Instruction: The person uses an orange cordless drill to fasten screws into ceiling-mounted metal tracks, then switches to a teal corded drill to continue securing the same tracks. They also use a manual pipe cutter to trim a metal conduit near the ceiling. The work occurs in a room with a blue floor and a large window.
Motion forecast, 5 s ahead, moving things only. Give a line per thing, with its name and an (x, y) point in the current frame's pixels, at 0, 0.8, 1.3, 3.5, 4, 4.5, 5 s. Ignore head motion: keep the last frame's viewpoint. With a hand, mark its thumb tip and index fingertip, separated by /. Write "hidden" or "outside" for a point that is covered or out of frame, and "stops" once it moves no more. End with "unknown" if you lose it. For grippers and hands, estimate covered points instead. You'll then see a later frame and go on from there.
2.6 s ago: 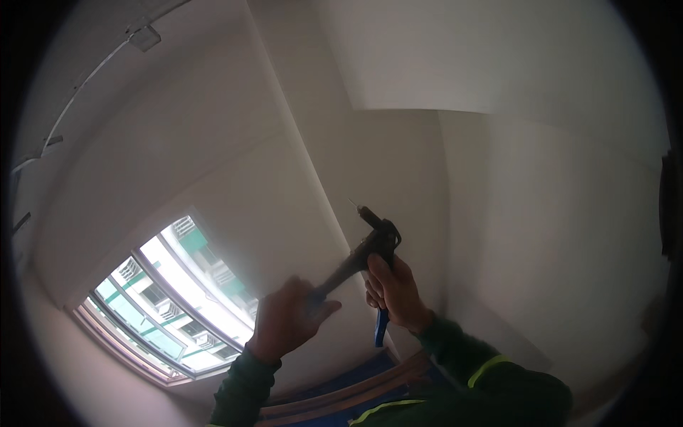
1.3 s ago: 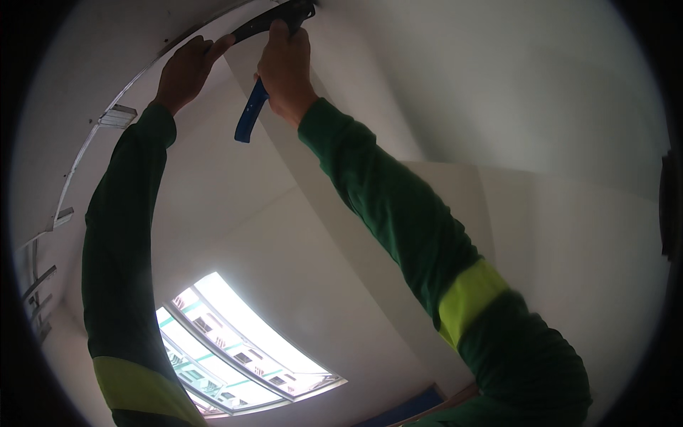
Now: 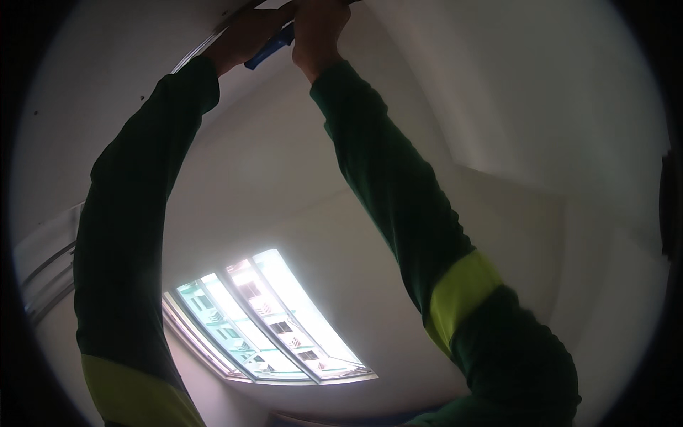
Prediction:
black hand riveter with blue grips: (297, 16) (304, 13) (353, 53) hidden outside outside outside
left hand: (284, 14)/(283, 3) (288, 4)/(286, 3) outside/(284, 16) (290, 159)/(267, 143) outside outside outside
right hand: outside outside outside/(328, 24) (319, 58)/(314, 65) (382, 422)/outside outside outside

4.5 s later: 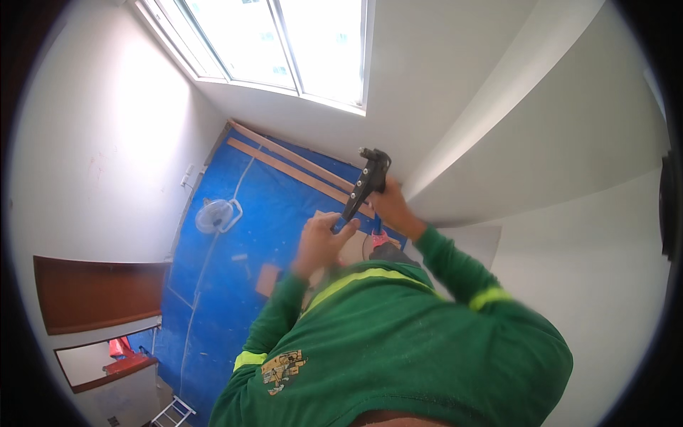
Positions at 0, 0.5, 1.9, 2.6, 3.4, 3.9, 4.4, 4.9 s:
black hand riveter with blue grips: (365, 189) (345, 200) (391, 180) (376, 180) (387, 150) outside hidden hidden
small silver blind rivet: hidden hidden (352, 113) (379, 138) (386, 108) hidden hidden hidden
left hand: (357, 220)/(341, 227) (315, 208)/(312, 215) (343, 115)/(352, 110) (371, 129)/(375, 127) (352, 181)/(333, 180) outside unknown
right hand: (363, 181)/(362, 182) (344, 200)/(341, 196) (390, 179)/(387, 182) (372, 189)/(372, 191) (378, 160)/(373, 160) outside unknown

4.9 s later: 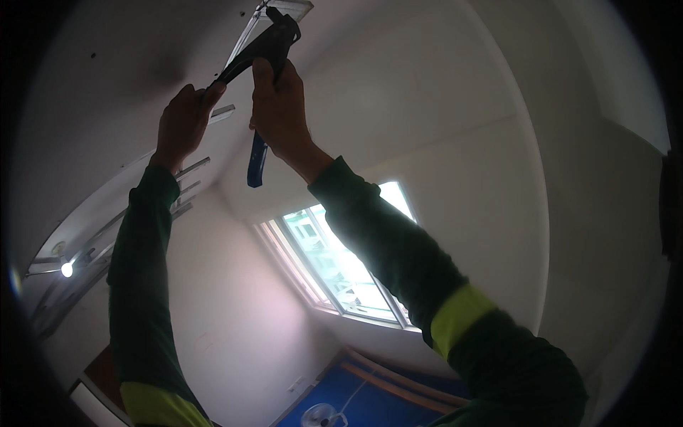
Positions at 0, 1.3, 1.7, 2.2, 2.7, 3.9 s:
black hand riveter with blue grips: (264, 56) (259, 64) (244, 66) (230, 70) (204, 98) hidden
left hand: (202, 101)/(218, 83) (226, 81)/(185, 108) (207, 93)/(206, 87) (187, 94)/(209, 68) (192, 94)/(194, 72) (215, 87)/(197, 88)
right hand: (259, 59)/(258, 73) (257, 41)/(251, 52) (255, 32)/(247, 51) (240, 34)/(232, 55) (244, 35)/(230, 58) (245, 30)/(231, 53)

